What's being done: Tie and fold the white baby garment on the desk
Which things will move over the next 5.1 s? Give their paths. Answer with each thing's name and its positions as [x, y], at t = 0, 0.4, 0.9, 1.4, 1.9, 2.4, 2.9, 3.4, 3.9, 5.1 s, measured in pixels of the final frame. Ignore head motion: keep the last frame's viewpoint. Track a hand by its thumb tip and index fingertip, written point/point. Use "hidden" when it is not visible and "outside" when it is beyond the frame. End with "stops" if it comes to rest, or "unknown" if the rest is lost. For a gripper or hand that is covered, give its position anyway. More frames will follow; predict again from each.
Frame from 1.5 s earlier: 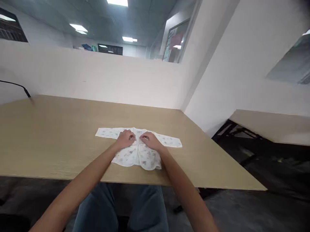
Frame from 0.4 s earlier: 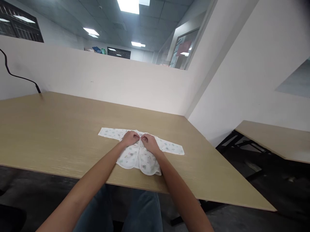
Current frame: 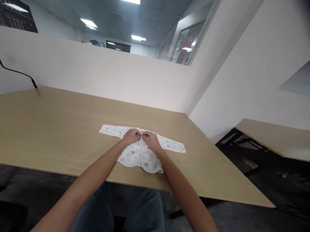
left hand: [140, 137]/[141, 137] [139, 137]/[141, 138] [141, 137]/[141, 139] [140, 138]/[142, 138] [140, 139]/[141, 139] [139, 144]/[140, 145] stops
right hand: [144, 136]/[142, 136] [144, 138]/[143, 138] [143, 138]/[144, 138] [144, 137]/[144, 138] [146, 138]/[144, 138] [145, 145]/[144, 146] [145, 144]/[145, 146] [145, 145]/[144, 146] stops

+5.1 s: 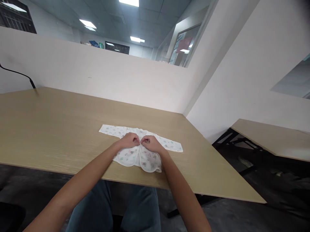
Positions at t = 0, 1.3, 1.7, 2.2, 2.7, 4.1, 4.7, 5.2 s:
right hand: [144, 143]/[141, 144] [143, 145]/[142, 146] [142, 144]/[142, 145] [142, 141]/[142, 142] [143, 144]/[142, 145] [142, 150]/[141, 149] stops

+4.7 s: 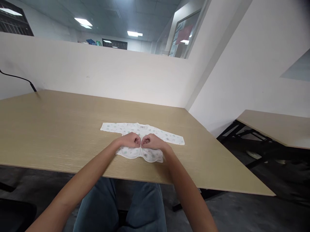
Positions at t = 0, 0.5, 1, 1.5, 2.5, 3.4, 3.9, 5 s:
left hand: [137, 146]/[138, 147] [139, 147]/[138, 147] [139, 147]/[139, 147] [138, 146]/[139, 147] [139, 145]/[138, 146] [137, 146]/[138, 147] [137, 147]/[139, 147] [131, 130]/[131, 131]
right hand: [142, 147]/[142, 146] [143, 147]/[142, 147] [142, 147]/[142, 146] [142, 148]/[142, 147] [144, 147]/[143, 146] [143, 146]/[143, 146] [142, 144]/[143, 146] [153, 133]/[151, 133]

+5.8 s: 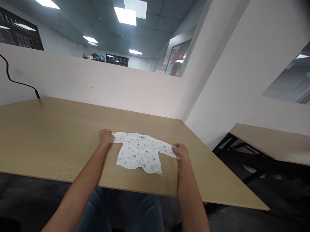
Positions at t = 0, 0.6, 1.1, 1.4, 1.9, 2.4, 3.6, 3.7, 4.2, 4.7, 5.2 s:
white patterned baby shirt: [139, 152] [138, 125] [133, 150] [133, 149] [137, 151] [134, 149] [134, 155] [134, 155] [134, 154] [135, 143] [135, 148]
left hand: [110, 136]/[111, 134] [102, 110]/[103, 110] [92, 141]/[91, 138] [92, 145]/[91, 145] [130, 133]/[131, 130] [120, 134]/[118, 134] [116, 124]/[119, 135] [124, 131]/[125, 138] [126, 149]/[127, 146] [128, 149]/[124, 147] [133, 151]/[134, 140]
right hand: [174, 149]/[172, 147] [181, 121]/[179, 121] [180, 148]/[177, 146] [171, 154]/[172, 152] [174, 151]/[174, 149] [149, 133]/[148, 136] [162, 130]/[155, 138] [153, 135]/[151, 141] [145, 146]/[144, 145] [144, 147]/[146, 147] [137, 151]/[137, 142]

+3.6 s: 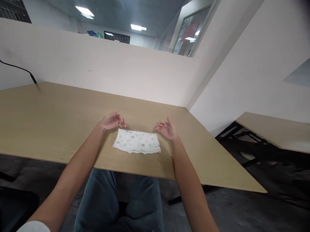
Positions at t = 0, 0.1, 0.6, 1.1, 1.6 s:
white patterned baby shirt: [138, 142] [138, 142] [136, 140] [138, 130] [138, 135]
left hand: [118, 110]/[121, 122] [126, 118]/[127, 125] [129, 136]/[130, 133] [131, 136]/[126, 134] [136, 137]/[137, 127]
right hand: [168, 117]/[159, 126] [157, 121]/[154, 128] [148, 133]/[147, 132] [148, 134]/[149, 134] [140, 138]/[140, 129]

